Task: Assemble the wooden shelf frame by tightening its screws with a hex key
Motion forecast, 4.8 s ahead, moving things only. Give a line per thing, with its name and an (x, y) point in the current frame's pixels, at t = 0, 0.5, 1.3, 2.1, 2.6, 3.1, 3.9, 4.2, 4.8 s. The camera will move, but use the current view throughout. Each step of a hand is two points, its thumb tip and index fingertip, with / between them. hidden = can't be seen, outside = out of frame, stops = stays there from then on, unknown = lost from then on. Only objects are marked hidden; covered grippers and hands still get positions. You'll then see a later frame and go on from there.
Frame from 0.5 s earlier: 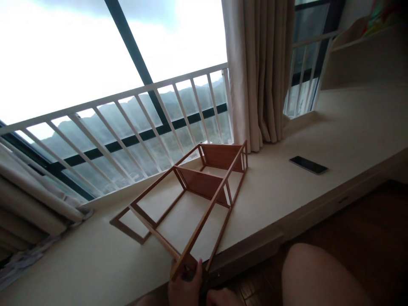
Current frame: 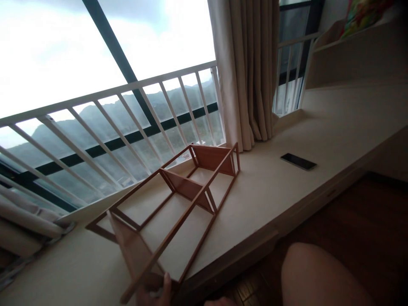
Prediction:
wooden three-tier shelf frame: (189, 191) (185, 192) (163, 209) (151, 212) (151, 209) (151, 214) (151, 222) stops

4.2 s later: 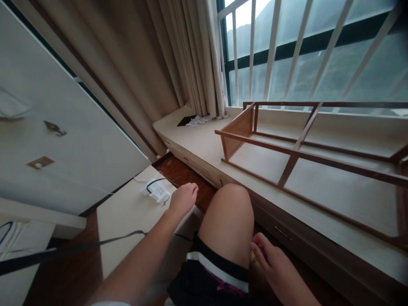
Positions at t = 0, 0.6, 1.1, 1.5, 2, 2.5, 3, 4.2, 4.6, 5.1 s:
left hand: (197, 190)/(197, 193) (159, 209)/(159, 209) (162, 207)/(161, 209) (159, 212)/(158, 213) (267, 218)/(262, 219) outside outside outside outside outside
right hand: (251, 245)/(253, 255) (245, 242)/(247, 251) (247, 247)/(247, 254) (247, 248)/(248, 256) (271, 241)/(277, 247) outside outside outside outside outside

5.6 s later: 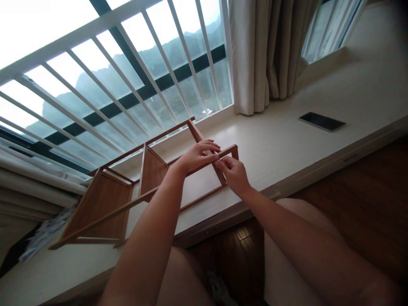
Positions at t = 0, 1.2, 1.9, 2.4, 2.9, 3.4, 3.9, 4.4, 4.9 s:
small metal hex key: hidden (226, 166) (223, 163) (223, 161) (222, 159) (223, 161) (226, 161) (229, 159) (225, 160)
right hand: (216, 162)/(218, 168) (227, 166)/(228, 166) (223, 164)/(226, 169) (220, 161)/(223, 161) (222, 157)/(221, 166) (227, 161)/(222, 164) (228, 166)/(227, 165) (228, 162)/(224, 159) (226, 163)/(224, 163)

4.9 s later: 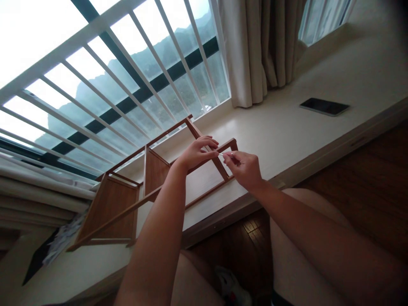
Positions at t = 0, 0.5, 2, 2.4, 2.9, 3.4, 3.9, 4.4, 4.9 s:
right hand: (225, 157)/(223, 158) (224, 160)/(222, 158) (221, 159)/(226, 169) (223, 164)/(227, 167) (226, 162)/(224, 174) (225, 163)/(228, 173) stops

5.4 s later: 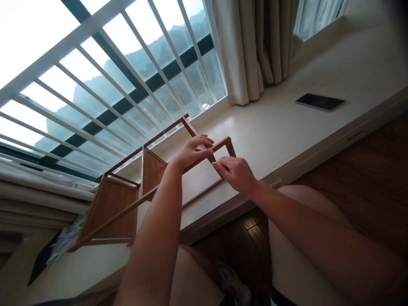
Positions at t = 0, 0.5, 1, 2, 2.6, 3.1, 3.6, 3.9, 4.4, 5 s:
right hand: (214, 165)/(223, 173) (217, 160)/(214, 172) (217, 158)/(206, 171) (216, 159)/(215, 176) (213, 163)/(222, 175) (216, 160)/(224, 172) (217, 156)/(209, 167) (218, 156)/(211, 165) (218, 156)/(221, 175) (214, 159)/(221, 181)

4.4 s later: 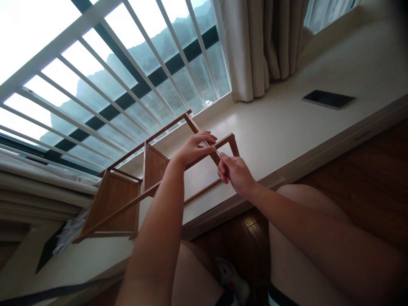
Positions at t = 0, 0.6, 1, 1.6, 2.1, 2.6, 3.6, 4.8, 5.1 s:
right hand: (222, 153)/(224, 172) (217, 156)/(224, 178) (219, 153)/(227, 171) (220, 151)/(219, 170) (221, 152)/(226, 175) (219, 153)/(224, 175) (219, 153)/(225, 176) (220, 152)/(214, 160) (219, 151)/(216, 162)

